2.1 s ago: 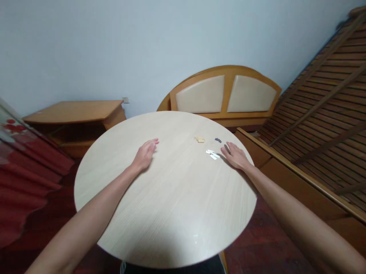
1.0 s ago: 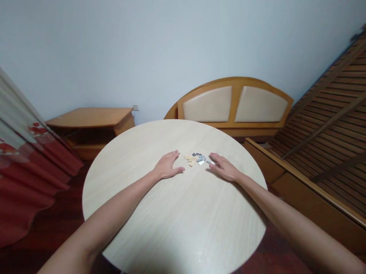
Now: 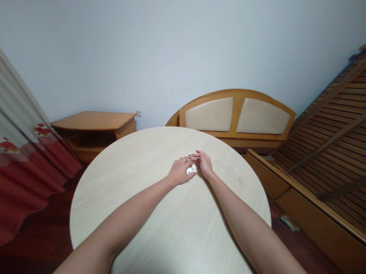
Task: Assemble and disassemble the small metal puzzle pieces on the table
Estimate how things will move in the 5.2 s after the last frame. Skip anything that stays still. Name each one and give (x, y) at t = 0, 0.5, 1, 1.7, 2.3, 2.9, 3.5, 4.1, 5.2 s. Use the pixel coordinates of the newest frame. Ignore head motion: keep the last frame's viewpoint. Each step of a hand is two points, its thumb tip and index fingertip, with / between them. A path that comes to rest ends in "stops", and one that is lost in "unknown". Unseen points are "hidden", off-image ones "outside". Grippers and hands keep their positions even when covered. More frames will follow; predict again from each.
pile of small puzzle pieces: (192, 167) (187, 168) (188, 166) (183, 174) (188, 182) (157, 165) (134, 153) (126, 156) (126, 156)
left hand: (195, 173)/(194, 166) (197, 179)/(189, 156) (188, 164)/(186, 158) (188, 169)/(184, 160) (198, 192)/(194, 174) (191, 169)/(194, 169) (134, 151)/(134, 151) (164, 159)/(164, 161) (153, 155)/(151, 154)
right hand: (200, 151)/(196, 152) (189, 152)/(185, 152) (192, 156)/(190, 154) (193, 152)/(187, 153) (195, 151)/(191, 152) (201, 151)/(196, 153) (199, 151)/(194, 154) (182, 162)/(181, 165) (179, 168)/(184, 174)

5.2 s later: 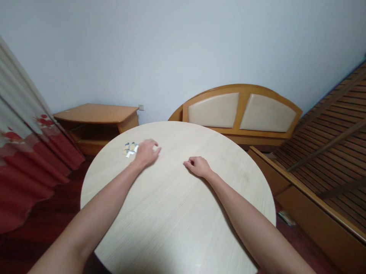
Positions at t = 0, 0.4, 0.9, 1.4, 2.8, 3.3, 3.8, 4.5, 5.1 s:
pile of small puzzle pieces: (131, 149) (135, 144) (169, 148) hidden (180, 149) stops
left hand: (159, 149)/(156, 148) (139, 141)/(133, 139) (171, 149)/(170, 145) unknown
right hand: (185, 162)/(189, 168) (184, 161)/(188, 166) (184, 160)/(188, 165) (185, 161)/(188, 166) (184, 160)/(179, 158) (180, 162)/(177, 162) (178, 160)/(177, 162) (180, 160)/(177, 159) (179, 161)/(178, 162)

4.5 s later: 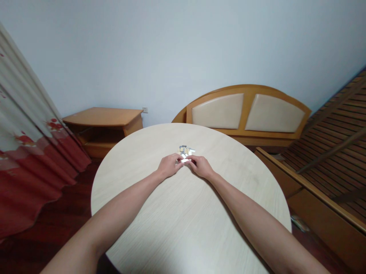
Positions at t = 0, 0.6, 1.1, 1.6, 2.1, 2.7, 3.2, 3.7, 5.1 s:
small white puzzle piece: (185, 161) (184, 160) (184, 160) (184, 161) (185, 161) (185, 161) (185, 161) (184, 161) (169, 164)
left hand: (183, 163)/(183, 162) (182, 162)/(184, 159) (182, 162)/(184, 160) (182, 163)/(184, 160) (183, 162)/(185, 160) (182, 163)/(184, 160) (182, 163)/(184, 161) (183, 164)/(184, 162) (170, 155)/(169, 157)

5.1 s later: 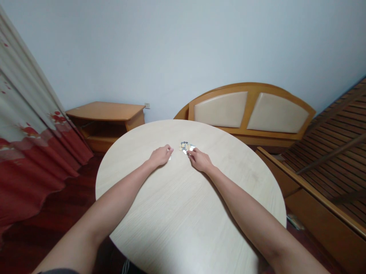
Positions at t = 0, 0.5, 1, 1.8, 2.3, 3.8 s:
left hand: (172, 150)/(170, 152) (179, 153)/(178, 155) (183, 158)/(184, 157) stops

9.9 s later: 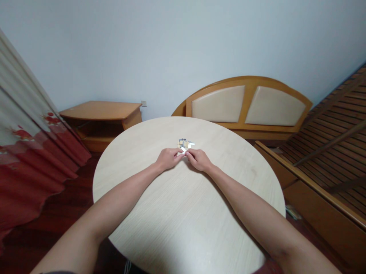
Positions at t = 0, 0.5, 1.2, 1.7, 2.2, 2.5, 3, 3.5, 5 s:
small white puzzle piece: (184, 153) (183, 153) (184, 152) (169, 148) (167, 154) (169, 156) (168, 155) (168, 154) (174, 151)
left hand: (184, 155)/(184, 154) (183, 155)/(184, 153) (183, 155)/(184, 153) (169, 151)/(169, 149) (166, 156)/(165, 154) (168, 159)/(166, 155) (171, 157)/(170, 154) (170, 157)/(169, 154) (177, 151)/(179, 151)
right hand: (186, 153)/(185, 158) (185, 154)/(184, 157) (184, 155)/(184, 156) (186, 154)/(184, 155) (187, 153)/(185, 154) (191, 150)/(188, 148) (190, 153)/(185, 152) (194, 149)/(190, 151) (188, 153)/(186, 152)

